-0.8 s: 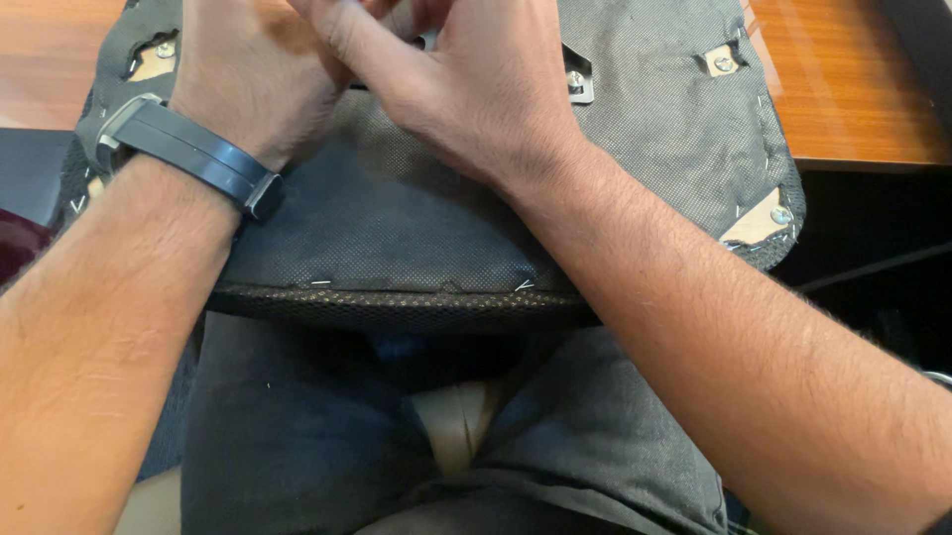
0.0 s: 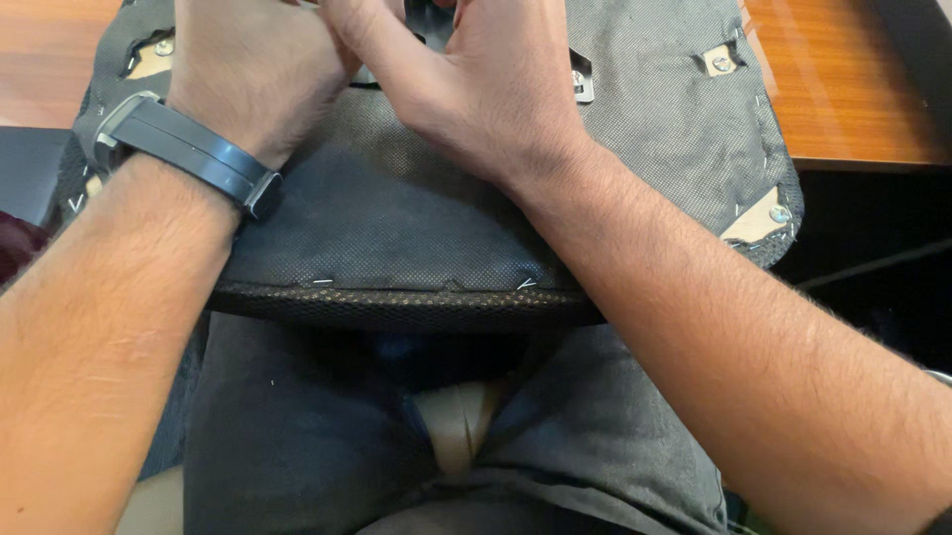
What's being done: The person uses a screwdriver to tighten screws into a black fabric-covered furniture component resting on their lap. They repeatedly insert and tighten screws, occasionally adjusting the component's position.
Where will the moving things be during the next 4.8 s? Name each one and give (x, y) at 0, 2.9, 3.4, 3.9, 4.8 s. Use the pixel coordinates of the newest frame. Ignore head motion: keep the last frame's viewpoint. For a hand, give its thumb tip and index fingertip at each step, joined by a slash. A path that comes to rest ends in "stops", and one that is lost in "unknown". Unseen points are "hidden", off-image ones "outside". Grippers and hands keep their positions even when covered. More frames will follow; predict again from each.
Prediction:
left hand: outside/(361, 26) (356, 8)/(353, 27) (339, 14)/(338, 37) (383, 21)/(351, 48) (441, 59)/outside

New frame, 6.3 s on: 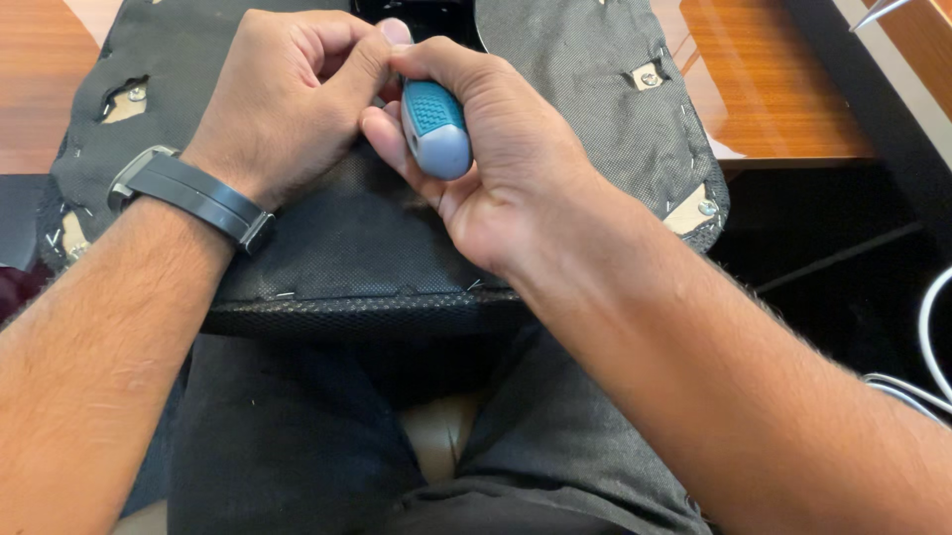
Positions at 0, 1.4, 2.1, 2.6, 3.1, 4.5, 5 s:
teal and pale blue screwdriver: (434, 125) (424, 84) (414, 77) (409, 69) (417, 69) (434, 69) (427, 70)
left hand: (407, 37)/(414, 69) (416, 120)/(415, 28) (427, 133)/(421, 37) (437, 158)/(442, 27) (427, 135)/(424, 15) (409, 113)/(430, 11) (430, 150)/(422, 39)
right hand: (403, 49)/(401, 75) (414, 12)/(409, 95) (420, 8)/(409, 86) (422, 14)/(416, 87) (426, 9)/(432, 88) outside/(424, 83) (419, 2)/(423, 91)

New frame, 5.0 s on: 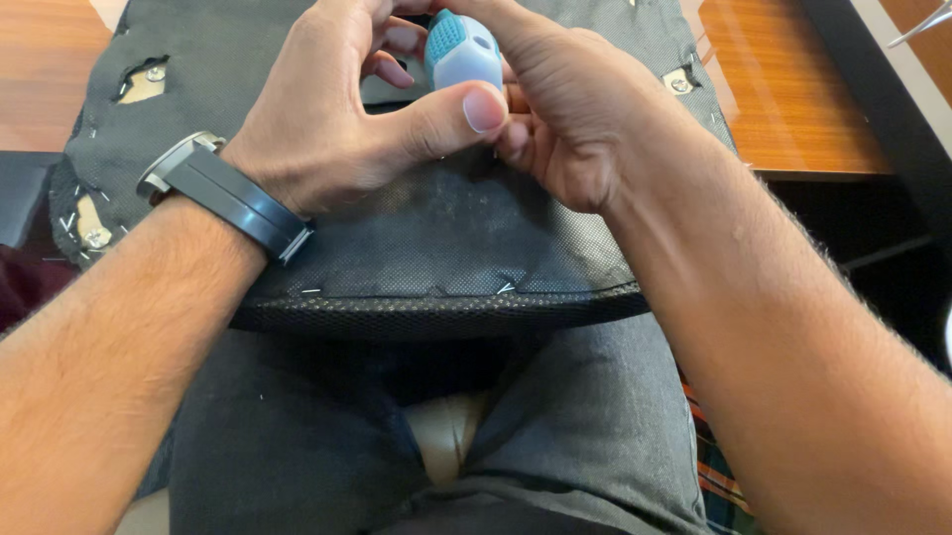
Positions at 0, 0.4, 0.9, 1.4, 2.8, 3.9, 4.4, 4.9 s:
teal and pale blue screwdriver: (463, 56) (453, 39) (449, 40) (461, 37) (483, 67) (461, 23) (434, 14) (386, 5)
left hand: (473, 143)/(458, 22) (436, 97)/(448, 22) (470, 137)/(462, 30) (470, 113)/(475, 4) (496, 165)/(475, 12) (441, 67)/outside (378, 41)/(426, 36) (374, 54)/(436, 20)
right hand: outside/(452, 79) outside/(466, 74) outside/(448, 81) outside/(466, 67) outside/(427, 33) (437, 76)/outside (408, 54)/outside (415, 75)/outside

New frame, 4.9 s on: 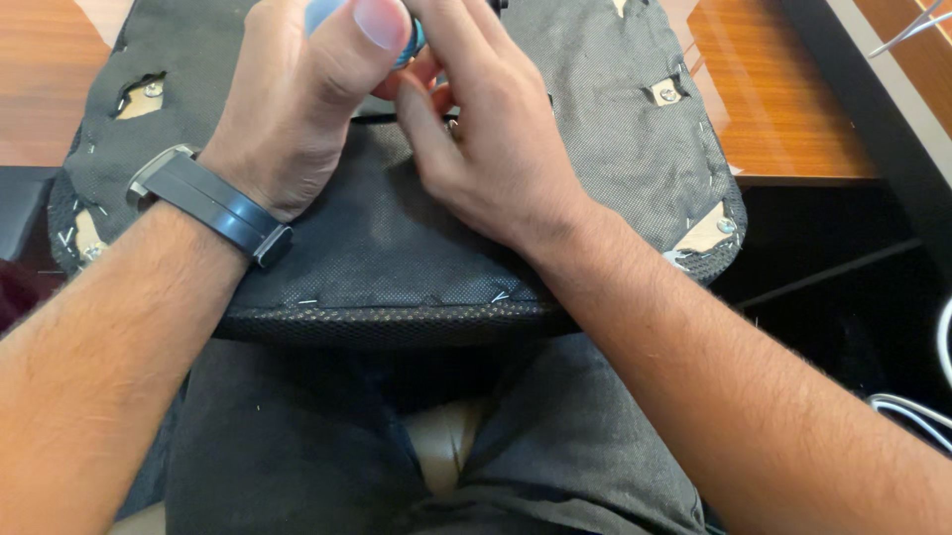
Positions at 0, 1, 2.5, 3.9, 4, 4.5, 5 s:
teal and pale blue screwdriver: (372, 27) (423, 43) (415, 35) (421, 66) (452, 72) (411, 61) (429, 68)
left hand: (357, 74)/(420, 39) (384, 73)/(416, 69) (366, 66)/(419, 66) (385, 86)/(405, 83) (396, 101)/(420, 92) (354, 80)/(384, 84) (384, 94)/(408, 95)
right hand: (401, 90)/outside (409, 66)/(439, 19) (388, 67)/outside (390, 78)/(429, 48) (391, 78)/(434, 51) (390, 80)/(423, 52) (385, 83)/(428, 56)

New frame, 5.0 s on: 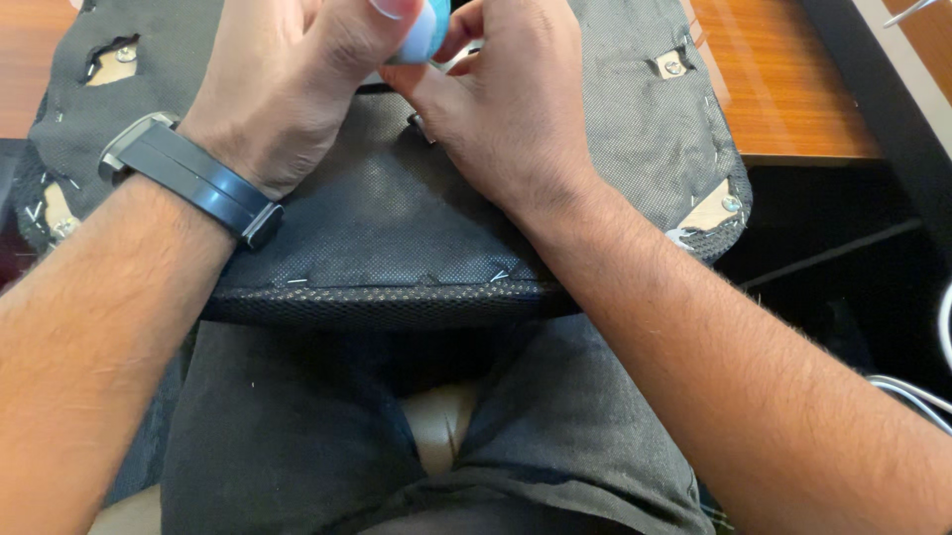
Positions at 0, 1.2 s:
right hand: (376, 47)/(423, 17) (381, 41)/(402, 17)

